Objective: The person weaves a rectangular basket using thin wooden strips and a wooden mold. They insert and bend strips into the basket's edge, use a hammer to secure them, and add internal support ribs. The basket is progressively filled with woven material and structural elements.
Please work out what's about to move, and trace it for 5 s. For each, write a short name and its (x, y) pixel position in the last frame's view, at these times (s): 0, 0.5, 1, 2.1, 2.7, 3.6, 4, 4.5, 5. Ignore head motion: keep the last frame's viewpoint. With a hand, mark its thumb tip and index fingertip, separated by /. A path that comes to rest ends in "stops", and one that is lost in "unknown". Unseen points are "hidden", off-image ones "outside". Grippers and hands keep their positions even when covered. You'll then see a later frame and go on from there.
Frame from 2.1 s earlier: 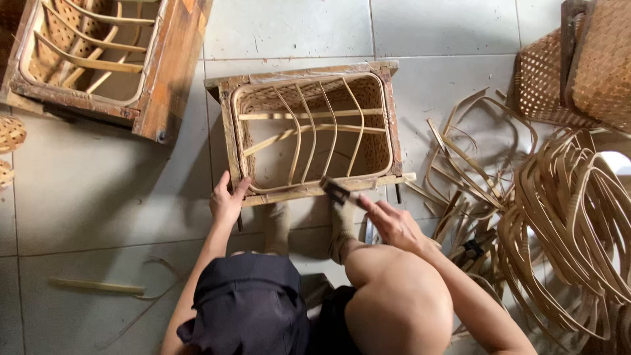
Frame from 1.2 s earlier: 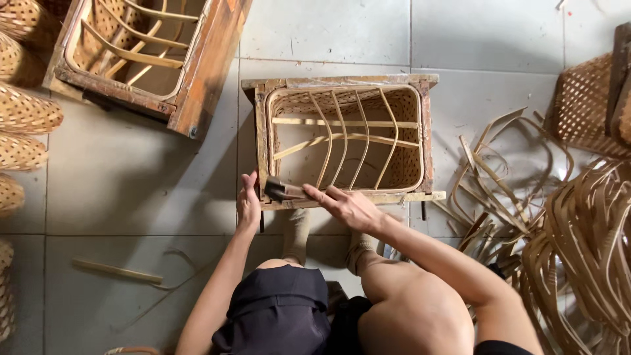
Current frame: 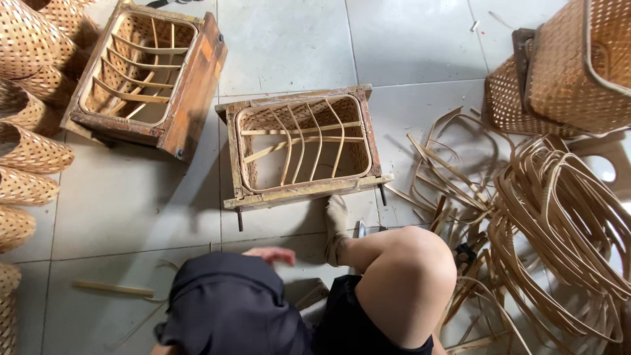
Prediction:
wooden mold with woven basket: (304, 145) (302, 139) (309, 158) (316, 157) (316, 162) (306, 167) (308, 171) stops
hammer with wooden handle: (421, 226) (418, 243) (415, 261) (415, 261) (415, 261) (415, 261) (430, 256) (448, 188) (363, 170)
left hand: (280, 244)/(286, 233) (284, 197)/(291, 178) (228, 172)/(226, 162) (238, 170)/(239, 166) (231, 179)/(230, 171) (250, 162)/(229, 157) (253, 167)/(231, 162) stops
right hand: (411, 240)/(421, 225) (400, 206)/(402, 192) (379, 154)/(379, 149) (387, 158)/(387, 151) (395, 147)/(397, 134) (418, 229)/(427, 228) (415, 240)/(420, 242) (410, 177)/(413, 182) (340, 159)/(348, 160)

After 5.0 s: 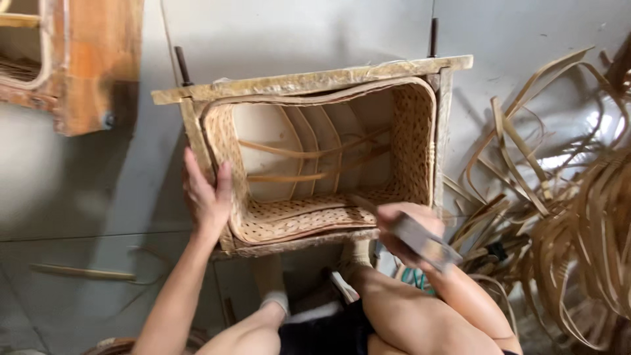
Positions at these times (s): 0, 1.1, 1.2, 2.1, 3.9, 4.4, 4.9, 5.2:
wooden mold with woven basket: (320, 158) (342, 146) (344, 146) (352, 140) (334, 148) (312, 157) (325, 135) (332, 160)
hammer with wooden handle: (414, 237) (286, 206) (295, 206) (276, 172) (466, 250) (470, 293) stops
left hand: (229, 170)/(194, 151) (226, 153)/(196, 135) stops
right hand: (381, 230)/(395, 234) (266, 216)/(269, 210) (266, 210)/(271, 208) (267, 146)/(261, 136) (454, 227)/(474, 223) (432, 153)/(437, 136) (465, 168)/(471, 155) (476, 184)/(490, 163)

